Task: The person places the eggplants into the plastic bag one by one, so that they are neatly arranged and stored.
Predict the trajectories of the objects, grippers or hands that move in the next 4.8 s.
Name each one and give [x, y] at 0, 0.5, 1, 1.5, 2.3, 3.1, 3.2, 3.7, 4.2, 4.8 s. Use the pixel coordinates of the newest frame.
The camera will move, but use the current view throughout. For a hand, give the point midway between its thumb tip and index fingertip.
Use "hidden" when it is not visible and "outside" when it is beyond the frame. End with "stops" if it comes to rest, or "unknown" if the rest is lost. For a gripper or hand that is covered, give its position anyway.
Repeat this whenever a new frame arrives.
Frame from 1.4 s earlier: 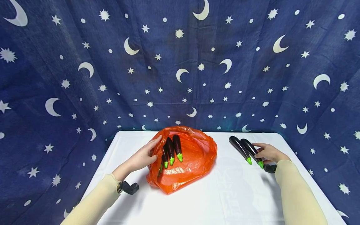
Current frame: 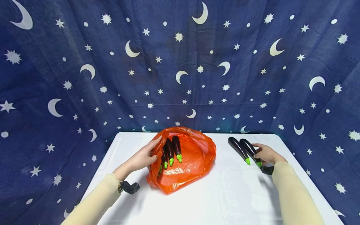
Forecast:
dark purple eggplant with green stem: [250, 151] [254, 146] [247, 139] [235, 137] [215, 140] [196, 152] [195, 153] [186, 152] [183, 147] [183, 143]
right hand: [256, 152] [259, 147] [252, 141] [241, 139] [221, 142] [202, 153] [200, 154] [190, 153] [186, 148] [185, 147]

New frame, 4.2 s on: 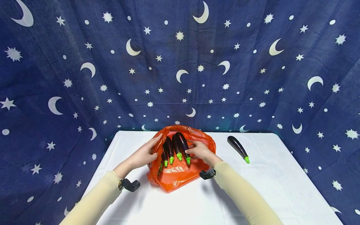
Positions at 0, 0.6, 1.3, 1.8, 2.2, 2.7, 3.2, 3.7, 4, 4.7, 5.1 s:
right hand: [186, 147] [185, 145] [185, 144] [185, 145] [185, 149] [200, 160] [238, 144] [250, 143] [248, 144] [244, 147] [245, 148]

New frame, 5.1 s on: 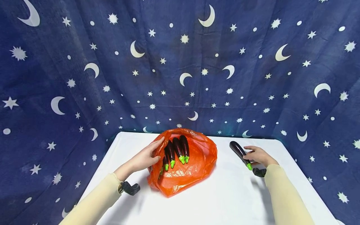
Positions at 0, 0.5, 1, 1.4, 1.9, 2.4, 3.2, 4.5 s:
dark purple eggplant with green stem: [240, 153] [240, 154] [241, 153] [240, 154] [240, 153] [240, 153] [243, 143] [218, 140]
right hand: [247, 154] [247, 154] [247, 155] [246, 155] [245, 155] [245, 154] [247, 145] [224, 143]

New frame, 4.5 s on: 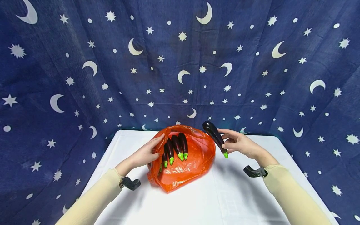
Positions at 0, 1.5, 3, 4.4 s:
dark purple eggplant with green stem: [215, 136] [188, 147] [192, 144] [192, 145]
right hand: [221, 139] [191, 149] [196, 151] [193, 147]

